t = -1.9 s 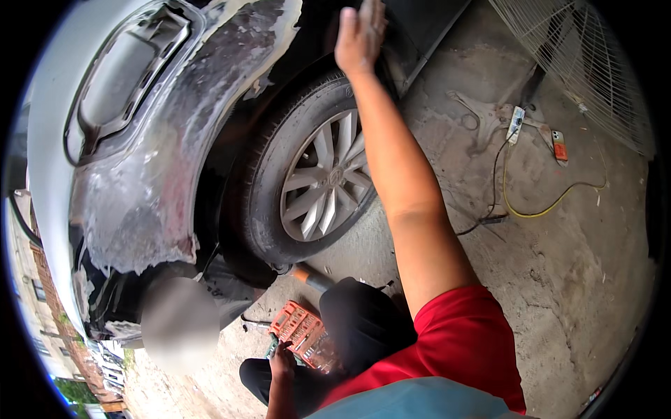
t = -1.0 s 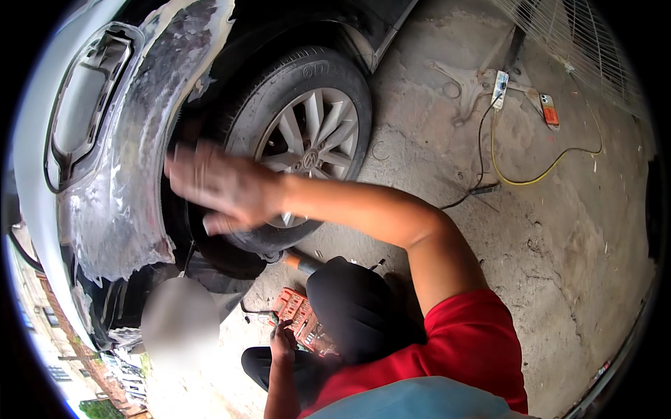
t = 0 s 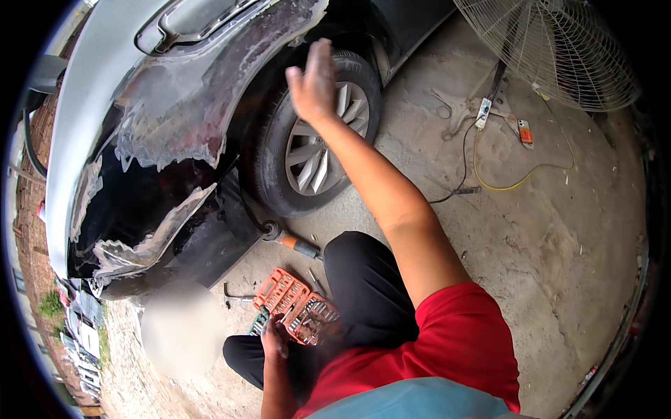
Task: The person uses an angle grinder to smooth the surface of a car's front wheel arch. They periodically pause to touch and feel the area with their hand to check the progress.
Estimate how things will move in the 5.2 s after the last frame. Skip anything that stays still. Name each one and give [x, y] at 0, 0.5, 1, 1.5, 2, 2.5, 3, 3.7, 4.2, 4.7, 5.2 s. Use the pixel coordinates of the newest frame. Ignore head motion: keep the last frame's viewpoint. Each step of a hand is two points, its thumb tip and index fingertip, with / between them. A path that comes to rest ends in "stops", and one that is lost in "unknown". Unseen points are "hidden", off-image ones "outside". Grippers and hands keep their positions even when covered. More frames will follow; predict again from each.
green-handled screwdriver: [264, 316] [275, 304] [274, 286] [277, 292] [282, 289] [287, 280] [297, 286] [283, 303] [279, 309] [246, 308] [238, 287]
left hand: [271, 317]/[283, 316] [280, 305]/[292, 307] [280, 286]/[291, 291] [283, 291]/[293, 296] [288, 289]/[297, 296] [293, 282]/[302, 289] [302, 287]/[311, 293] [288, 304]/[299, 305] [282, 320]/[287, 322] [254, 322]/[252, 313] [227, 300]/[228, 288]
right hand: [291, 68]/[320, 43] [289, 11]/outside [398, 34]/[404, 40] [373, 48]/[393, 39] [346, 47]/[368, 27] [333, 50]/[345, 25] [341, 48]/[357, 29] [398, 135]/[409, 119] [492, 279]/[492, 278] [493, 273]/[492, 277] [470, 258]/[472, 261]

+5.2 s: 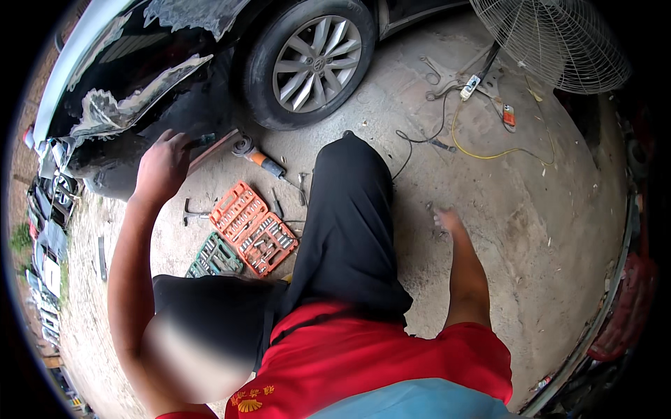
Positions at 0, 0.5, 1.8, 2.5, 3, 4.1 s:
orange and grey angle grinder: [258, 157] [258, 157] [258, 157] [258, 157] [259, 160] [283, 109]
green-handled screwdriver: [199, 141] [311, 100] hidden [413, 123] [359, 134] hidden
left hand: [185, 152]/[189, 141] [290, 108]/[289, 94] [258, 275]/[255, 282] [303, 269]/[301, 278] [273, 170]/[260, 176] [285, 144]/[278, 138]
right hand: [433, 208]/[435, 214] [458, 122]/[458, 106] [413, 100]/[417, 98] [412, 118]/[416, 115] [364, 134]/[368, 130] [357, 92]/[369, 93]

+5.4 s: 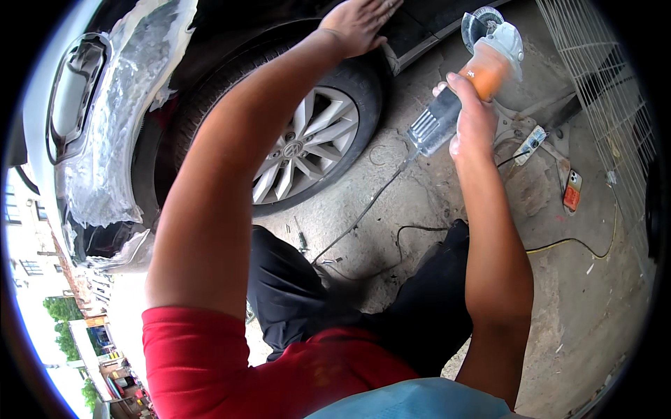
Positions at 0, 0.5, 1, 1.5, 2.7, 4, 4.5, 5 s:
orange and grey angle grinder: [472, 84] [461, 65] [532, 87] [434, 106] [320, 105] [322, 97] stops
left hand: [379, 33]/outside [361, 160]/[357, 139] [360, 174]/[352, 152] [375, 189]/[372, 185] [365, 178]/[351, 153] [364, 169]/[353, 144] stops
right hand: [452, 74]/[452, 79] [428, 55]/[429, 57] [476, 84]/[489, 68] [400, 102]/[401, 97] [313, 123]/[321, 119] [314, 113]/[321, 114] stops

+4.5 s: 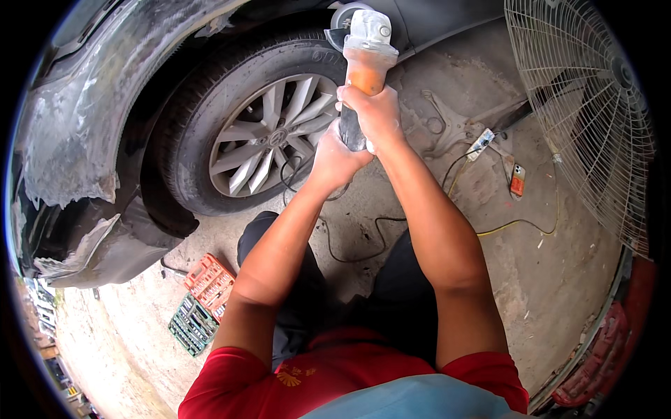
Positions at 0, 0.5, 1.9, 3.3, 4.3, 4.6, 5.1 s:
orange and grey angle grinder: [365, 75] [362, 77] [363, 72] [363, 74] [353, 76] [350, 79] [357, 73]

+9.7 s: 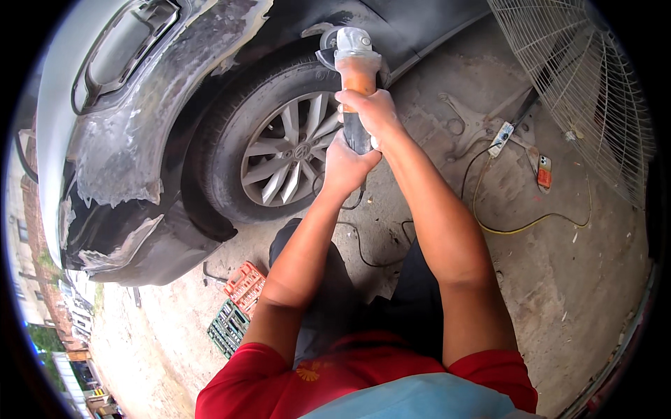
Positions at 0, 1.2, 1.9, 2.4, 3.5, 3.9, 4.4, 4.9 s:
orange and grey angle grinder: [358, 84] [344, 90] [338, 90] [334, 98] [332, 95] [332, 94] [331, 100] [353, 96]
left hand: [380, 148]/[365, 138] [371, 158]/[358, 145] [369, 159]/[356, 143] [368, 165]/[353, 149] [365, 160]/[343, 140] [363, 158]/[341, 141] [358, 159]/[337, 144] [365, 155]/[343, 138]
right hand: [338, 95]/[343, 102] [325, 98]/[327, 107] [320, 102]/[325, 110] [316, 113]/[322, 120] [318, 115]/[325, 122] [316, 114]/[323, 121] [316, 119]/[329, 115] [333, 109]/[339, 116]

